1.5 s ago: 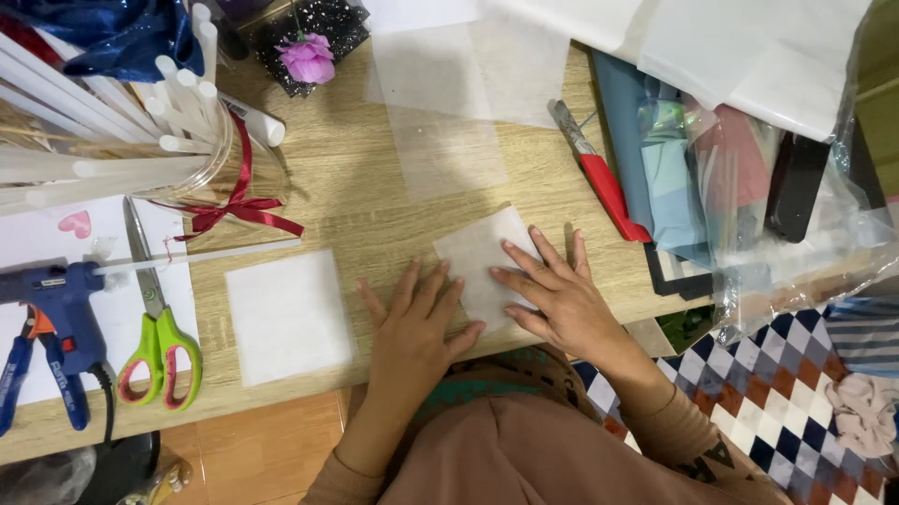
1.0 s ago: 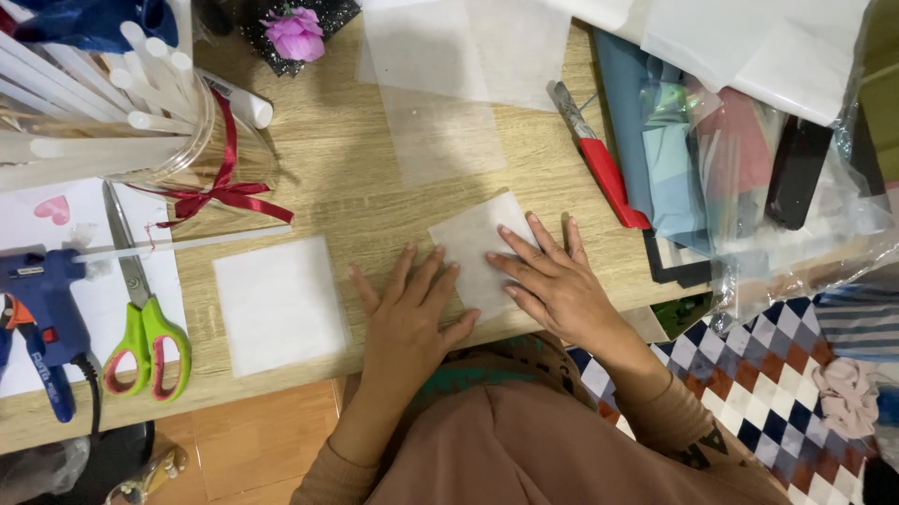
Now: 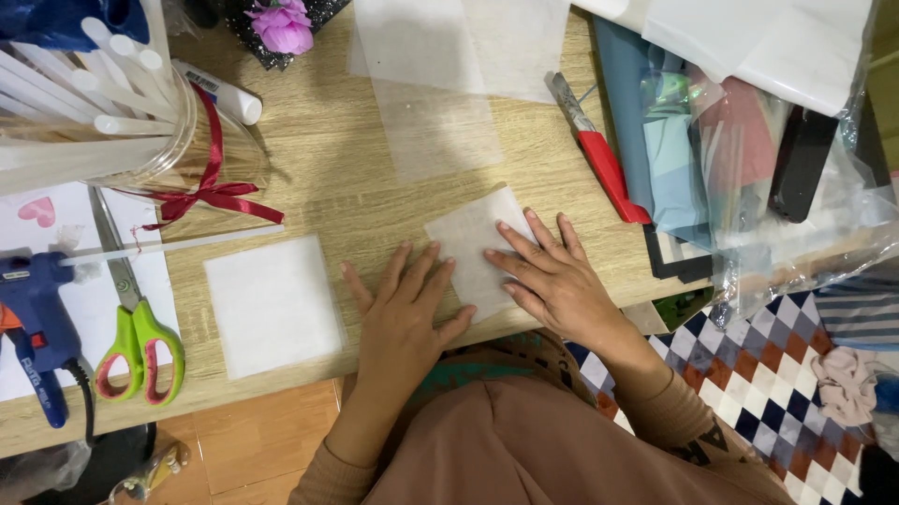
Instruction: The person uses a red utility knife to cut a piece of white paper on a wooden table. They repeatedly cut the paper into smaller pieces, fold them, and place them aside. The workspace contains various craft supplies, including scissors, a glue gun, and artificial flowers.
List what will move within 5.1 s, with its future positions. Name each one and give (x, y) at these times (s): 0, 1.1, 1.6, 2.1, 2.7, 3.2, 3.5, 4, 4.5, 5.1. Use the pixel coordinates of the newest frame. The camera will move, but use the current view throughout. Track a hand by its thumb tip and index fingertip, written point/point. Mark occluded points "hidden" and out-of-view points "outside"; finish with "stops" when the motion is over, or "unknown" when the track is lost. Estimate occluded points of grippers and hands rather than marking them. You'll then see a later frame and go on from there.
red utility knife: (596, 149) (596, 149) (596, 149) (596, 149) (596, 149) (596, 149) (590, 144) (626, 324) (594, 339) (568, 311)
folded white paper square: (479, 250) (479, 250) (479, 250) (479, 250) (479, 250) (479, 250) (479, 250) (498, 245) stops
left hand: (470, 304)/(451, 265) (473, 306)/(450, 266) (475, 307)/(449, 267) (467, 289)/(438, 257) (487, 274)/(478, 226) (486, 265)/(470, 219) (491, 266)/(471, 218) (512, 278)/(477, 222) (518, 287)/(491, 222) (519, 288)/(497, 223)
right hand: (502, 285)/(485, 256) (504, 284)/(485, 256) (504, 285)/(485, 256) (504, 284)/(483, 257) (504, 284)/(486, 256) (553, 217)/(542, 185) (588, 173)/(599, 137) (627, 358)/(630, 321) (606, 369)/(602, 326) (566, 342)/(579, 296)

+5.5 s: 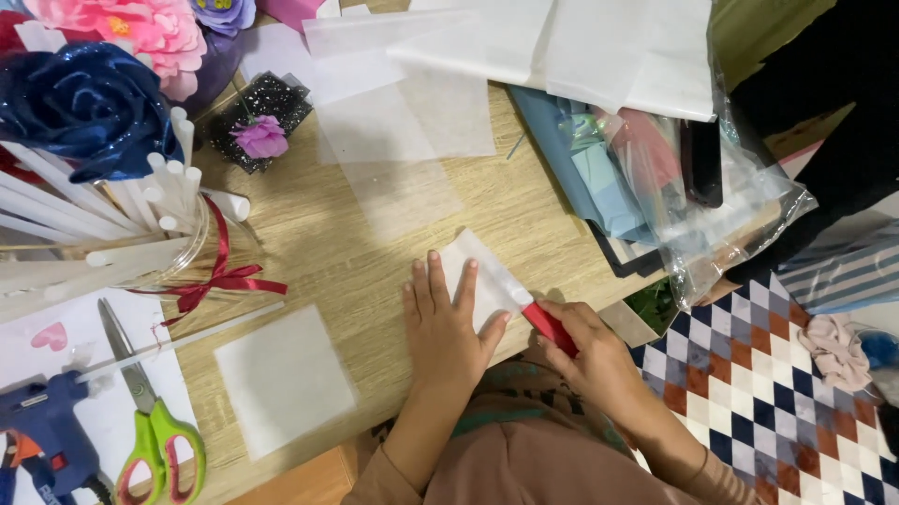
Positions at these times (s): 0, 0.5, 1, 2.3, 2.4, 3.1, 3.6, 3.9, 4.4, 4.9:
red utility knife: (534, 311) (548, 315) (566, 319) (568, 306) (565, 305) (555, 288) (534, 277) (543, 275) (524, 265) (530, 262)
right hand: (541, 340)/(541, 299) (554, 342)/(553, 311) (572, 342)/(569, 314) (578, 324)/(568, 298) (576, 320)/(564, 294) (565, 306)/(554, 279) (542, 294)/(530, 267) (551, 292)/(540, 265) (530, 281)/(519, 255) (540, 278)/(527, 252)

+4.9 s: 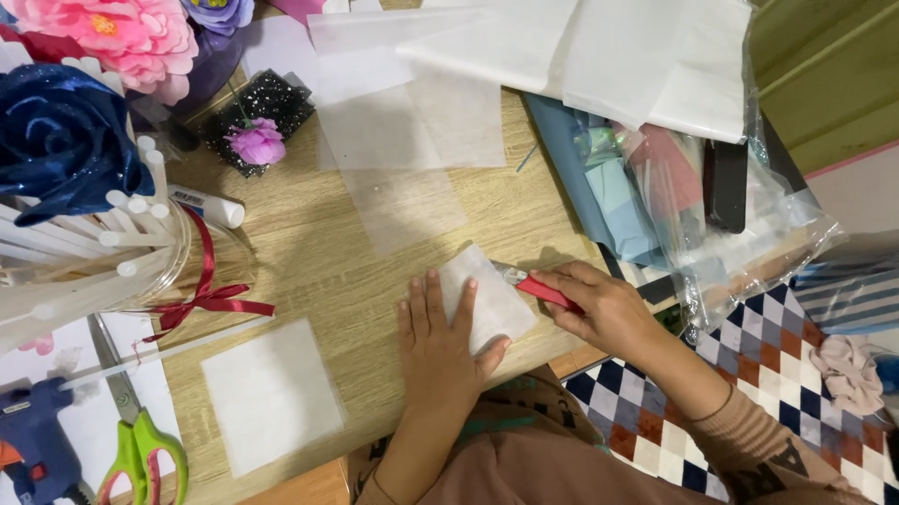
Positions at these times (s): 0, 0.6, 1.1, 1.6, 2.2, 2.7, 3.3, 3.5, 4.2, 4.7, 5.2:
red utility knife: (534, 288) (529, 273) (520, 270) (547, 248) (529, 226) (552, 243) stops
folded white paper square: (479, 302) (478, 300) (477, 304) (479, 302) (479, 302) (468, 310) (432, 357) (375, 390) (276, 400) (276, 393) (269, 396)
left hand: (512, 340)/(470, 282) (510, 340)/(469, 281) (507, 339)/(470, 280) (507, 338)/(471, 280) (505, 338)/(467, 280) (480, 338)/(423, 287) (424, 369)/(338, 309) (353, 413)/(299, 357) (267, 427)/(180, 416) (275, 436)/(200, 421) (271, 436)/(191, 422)
right hand: (543, 304)/(531, 275) (542, 291)/(526, 263) (538, 295)/(522, 259) (557, 281)/(555, 235) (514, 267)/(516, 231) (459, 289)/(459, 267) (437, 335)/(432, 295) (384, 356)/(367, 319) (273, 361)/(249, 335) (341, 382)/(320, 349) (355, 441)/(327, 417)

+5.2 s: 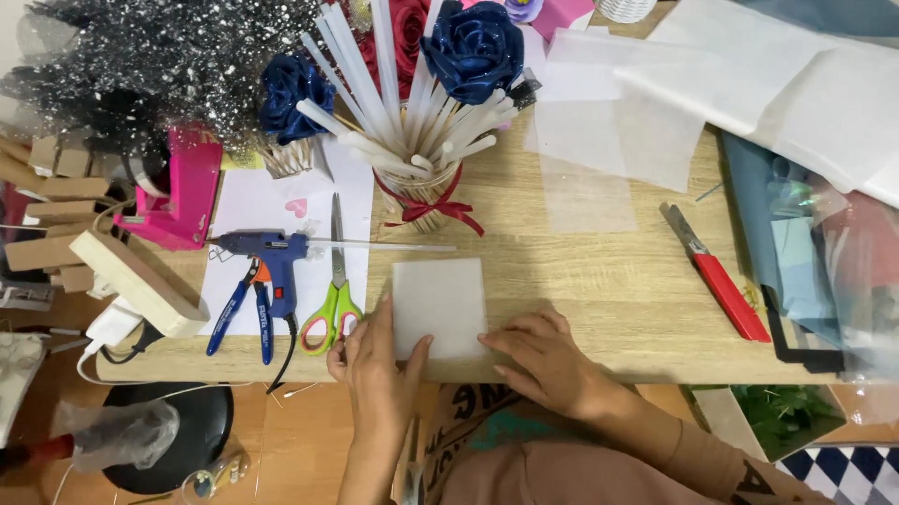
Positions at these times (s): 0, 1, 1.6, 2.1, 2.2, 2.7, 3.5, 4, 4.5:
translucent white paper strip: (584, 167) (584, 167) (584, 167) (588, 167) (580, 173) (607, 218) (628, 317) (621, 307) (629, 309)
left hand: (427, 340)/(386, 299) (723, 325)/(747, 256) (732, 311)/(718, 202) (608, 311)/(609, 265) (599, 316)/(601, 275) (582, 308)/(595, 258) (575, 354)/(599, 303) (625, 286)/(590, 260) (604, 295)/(598, 287)
right hand: (497, 368)/(484, 337) (686, 210)/(608, 191) (739, 192)/(668, 173) (626, 213)/(608, 189) (619, 211)/(599, 185) (647, 253)/(627, 237) (688, 338)/(687, 294) (655, 306)/(671, 258) (663, 306)/(690, 260)

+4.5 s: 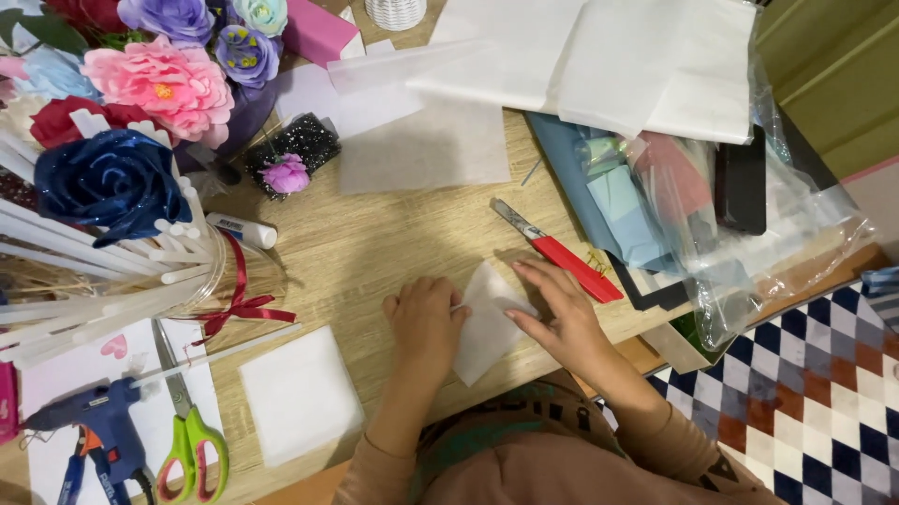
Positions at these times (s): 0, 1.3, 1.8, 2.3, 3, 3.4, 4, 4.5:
translucent white paper strip: (490, 320) (448, 294) stops
left hand: (464, 315)/(455, 309) (410, 338)/(405, 311) (381, 328)/(385, 299) (438, 318)/(422, 295) (416, 315)/(418, 299) stops
right hand: (508, 314)/(513, 264) (447, 336)/(439, 296) (443, 332)/(432, 295) (443, 331)/(431, 293) (455, 319)/(443, 290) stops

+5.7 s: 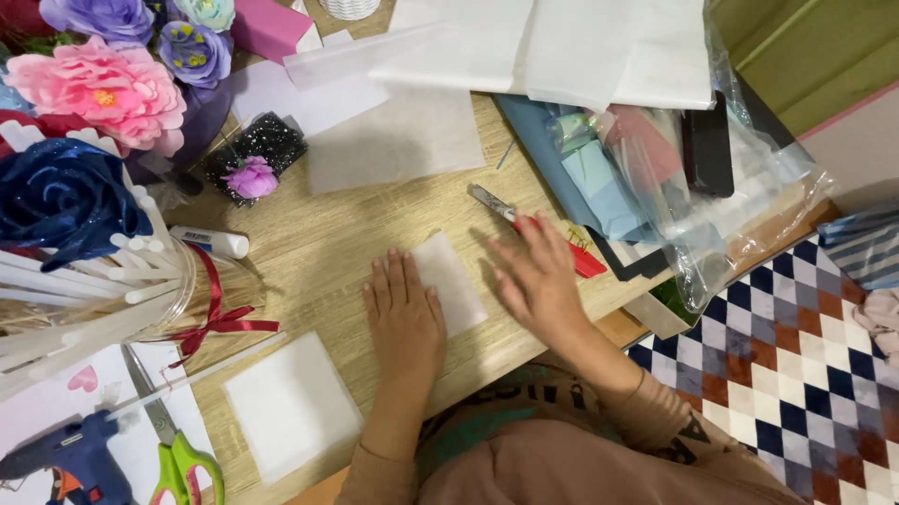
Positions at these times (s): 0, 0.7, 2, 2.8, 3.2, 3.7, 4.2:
red utility knife: (525, 224) (556, 294) (511, 352) (515, 344) (505, 338) (525, 332) (518, 320)
left hand: (431, 291)/(407, 258) (437, 289)/(409, 257) (471, 295)/(421, 253) (472, 298)/(420, 254) (474, 299)/(429, 253) stops
right hand: (495, 271)/(485, 239) (556, 320)/(554, 285) (513, 376)/(509, 338) (524, 364)/(517, 336) (509, 356)/(510, 334) (532, 351)/(523, 323) (521, 340)/(519, 316)

